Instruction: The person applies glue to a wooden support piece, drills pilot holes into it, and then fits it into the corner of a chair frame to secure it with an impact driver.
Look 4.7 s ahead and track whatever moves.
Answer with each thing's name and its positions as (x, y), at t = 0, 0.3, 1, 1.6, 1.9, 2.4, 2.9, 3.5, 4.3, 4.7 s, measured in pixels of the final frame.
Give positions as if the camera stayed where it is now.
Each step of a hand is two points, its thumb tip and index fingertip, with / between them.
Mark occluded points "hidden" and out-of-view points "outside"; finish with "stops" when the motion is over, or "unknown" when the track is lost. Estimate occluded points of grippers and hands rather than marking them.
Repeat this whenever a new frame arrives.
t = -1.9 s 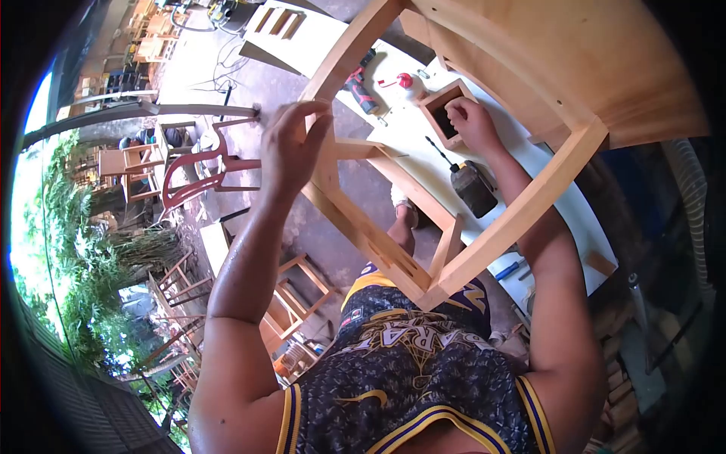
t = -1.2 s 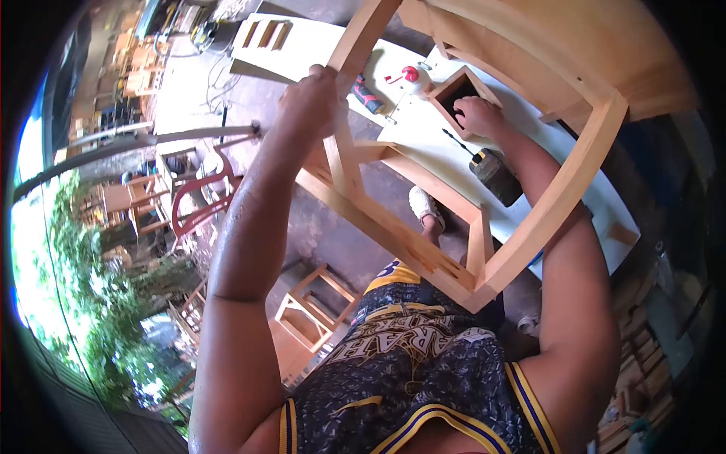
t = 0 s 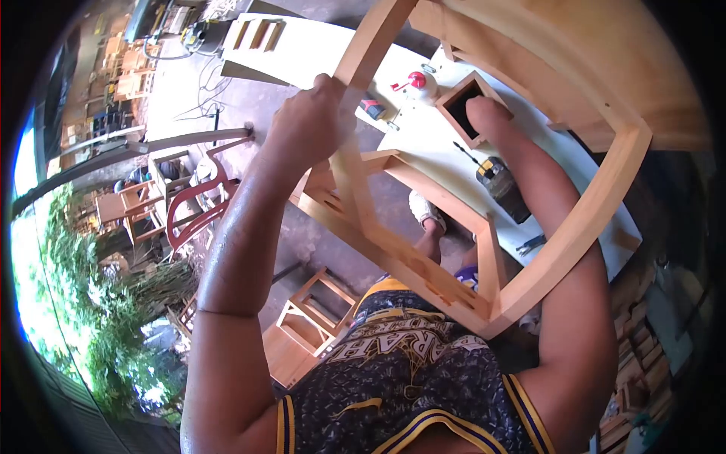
gray and black impact driver: (503, 190) (503, 190) (503, 190) (485, 211) (462, 207) (493, 161) (500, 141) (498, 130) (477, 132) (478, 132)
small dark screw: hidden hidden (461, 155) (424, 156) (404, 158) (370, 161) (376, 167) (377, 167) (376, 193) (378, 193)
left hand: (348, 115)/(327, 101) (338, 112)/(321, 95) (465, 171)/(461, 140) (394, 151)/(400, 139) (305, 199)/(308, 185) (353, 166)/(356, 160) (361, 171)/(365, 167) (366, 174)/(370, 171) (368, 201)/(369, 192) (369, 199)/(371, 195)
right hand: (480, 110)/(477, 110) (473, 111)/(474, 114) (469, 159)/(460, 160) (497, 227)/(484, 193) (478, 215)/(476, 198) (490, 192)/(484, 147) (501, 176)/(490, 154) (502, 166)/(492, 148) (494, 167)/(477, 156) (494, 167)/(477, 158)

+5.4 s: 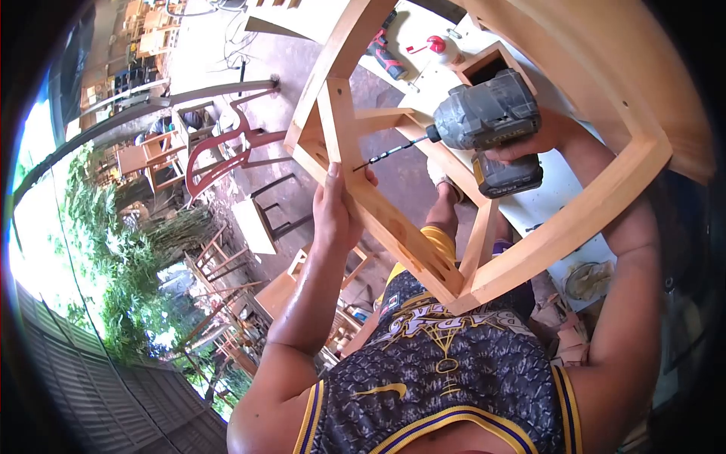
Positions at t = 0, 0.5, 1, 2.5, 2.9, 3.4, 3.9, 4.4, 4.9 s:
wooden chair frame with plywood panel: (584, 74) (588, 56) (576, 48) (577, 53) (576, 29) (568, 24) (565, 24) (567, 25) (570, 29)
gray and black impact driver: (488, 120) (499, 133) (498, 152) (488, 153) (495, 141) (515, 158) (529, 170) (534, 166) (533, 172)
small dark screw: (360, 167) (362, 180) (366, 187) (361, 194) hidden hidden hidden hidden hidden
left hand: (327, 166)/(354, 162) (330, 176)/(357, 171) (328, 179)/(359, 175) (327, 185)/(357, 176) (335, 176)/(359, 171) (334, 165)/(356, 159) (336, 170)/(356, 156) (353, 159)/(288, 101) (361, 71)/(348, 67)
right hand: (492, 157)/(477, 142) (509, 173)/(486, 143) (509, 163)/(486, 136) (510, 229)/(485, 193) (533, 244)/(513, 216) unknown

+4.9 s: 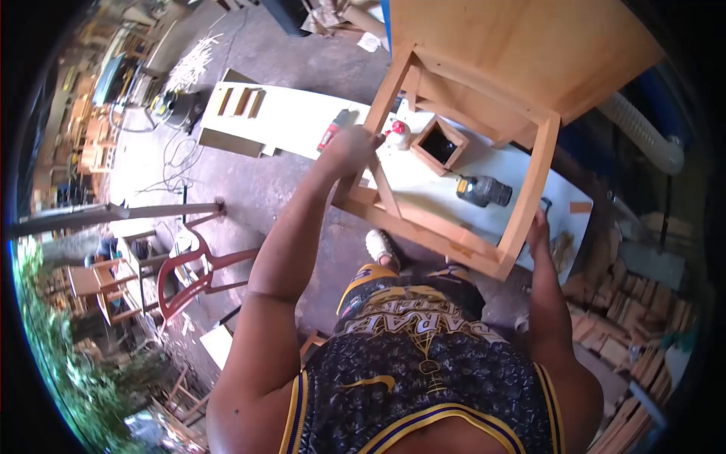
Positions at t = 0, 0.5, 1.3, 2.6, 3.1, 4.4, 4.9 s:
wooden chair frame with plywood panel: (476, 89) (479, 91) (480, 91) (483, 90) (480, 90) (522, 138) (530, 158)
left hand: (387, 140)/(365, 143) (362, 163)/(373, 147) (343, 123)/(367, 136) (355, 168)/(372, 149) (376, 125)/(385, 133) (423, 101)/(419, 99) (442, 98)/(433, 98)
right hand: (526, 212)/(528, 204) (391, 147)/(385, 155) (360, 149)/(373, 152) (527, 267)/(520, 263) (527, 185)/(516, 190) (481, 237)/(483, 238) (462, 243)/(464, 244)

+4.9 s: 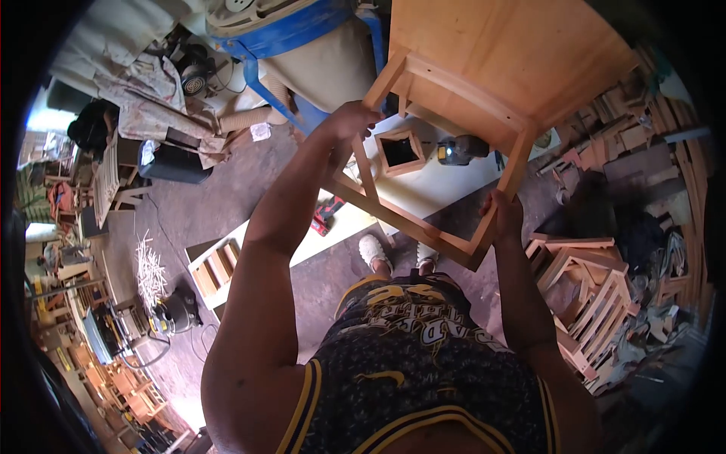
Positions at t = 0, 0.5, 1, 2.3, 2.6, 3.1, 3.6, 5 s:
wooden chair frame with plywood panel: (465, 93) (471, 96) (475, 98) (481, 101) (480, 101) (478, 102) (481, 109) (481, 109)
left hand: (384, 115)/(376, 121) (384, 104)/(377, 104) (387, 95)/(382, 96) (401, 63)/(394, 50) (377, 150)/(327, 137) (397, 196)/(392, 195) (364, 165)/(376, 177) (251, 248)/(250, 242)
right hand: (493, 190)/(494, 190) (479, 193)/(481, 193) (503, 195)/(501, 192) (451, 155)/(460, 141) (455, 151)/(459, 148) (444, 145)/(448, 151) (469, 187)/(465, 178) (314, 266)/(323, 256)

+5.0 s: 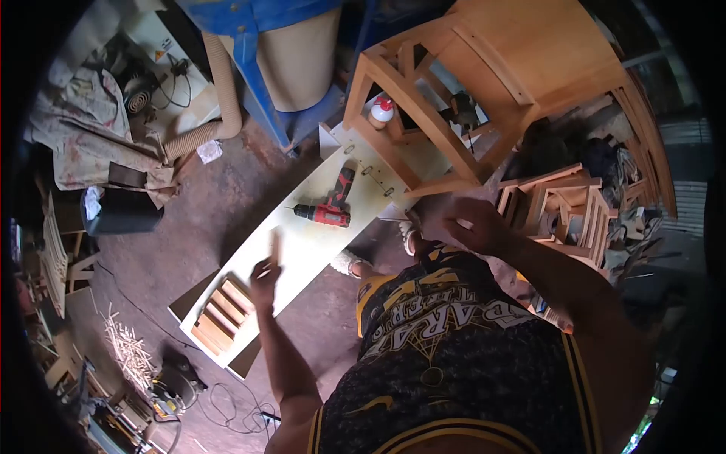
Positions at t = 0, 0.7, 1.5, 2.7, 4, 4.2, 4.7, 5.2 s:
red cordless drill: (330, 207) (330, 207) (330, 207) (319, 215) (283, 240) (284, 240) (280, 242) (277, 241)
small wooden support piece: (275, 250) (459, 142) (460, 139) (300, 285) (261, 227) stops
left hand: (279, 268)/(272, 262) (466, 140)/(451, 136) (457, 132)/(448, 131) (287, 290)/(304, 278) (266, 239)/(268, 244) (274, 243)/(269, 243) (268, 240)/(268, 244) (273, 243)/(274, 240)
right hand: (444, 230)/(443, 219) (472, 145)/(458, 145) (467, 150)/(462, 141) (326, 229)/(314, 222) (289, 237)/(282, 229) (290, 237)/(284, 230) (284, 240)/(281, 232) (282, 242)/(280, 232)

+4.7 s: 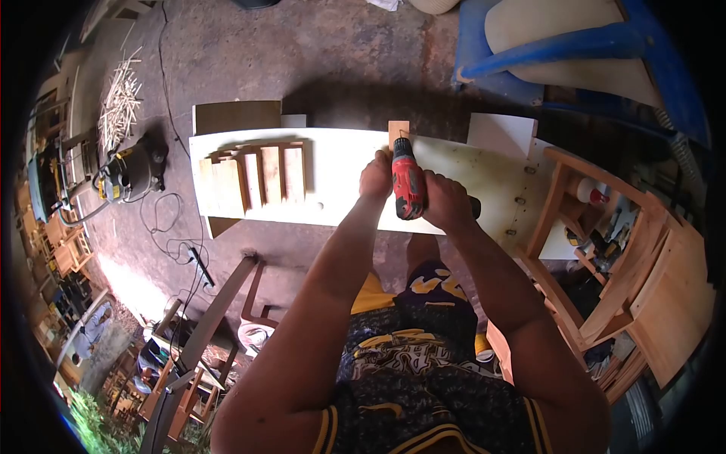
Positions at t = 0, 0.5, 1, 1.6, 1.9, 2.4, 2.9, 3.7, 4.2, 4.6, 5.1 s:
red cordless drill: (408, 183) (408, 180) (406, 184) (405, 184) (404, 177) (400, 172) (397, 174) (457, 216) (455, 214) (453, 215) (455, 220)
small wooden support piece: (397, 138) (396, 137) (396, 137) (396, 137) (395, 136) (390, 129) (397, 128) (405, 132) (420, 114) (393, 145) (406, 160)
left hand: (390, 159)/(383, 158) (392, 167)/(392, 161) (391, 168)/(391, 164) (390, 173)/(389, 170) (392, 172)/(389, 170) (394, 163)/(389, 157) (398, 163)/(391, 159) (404, 159)/(397, 145) (409, 131)/(401, 119) (398, 164)/(406, 177) (398, 172)/(391, 143)
right hand: (422, 194)/(429, 185) (420, 195)/(428, 183) (418, 196)/(425, 181) (419, 191)/(427, 181) (420, 186)/(426, 177) (423, 182)/(424, 165) (427, 184)/(427, 171) (463, 241)/(478, 219) (474, 245)/(488, 232) (469, 246)/(482, 231) (462, 242)/(474, 228)

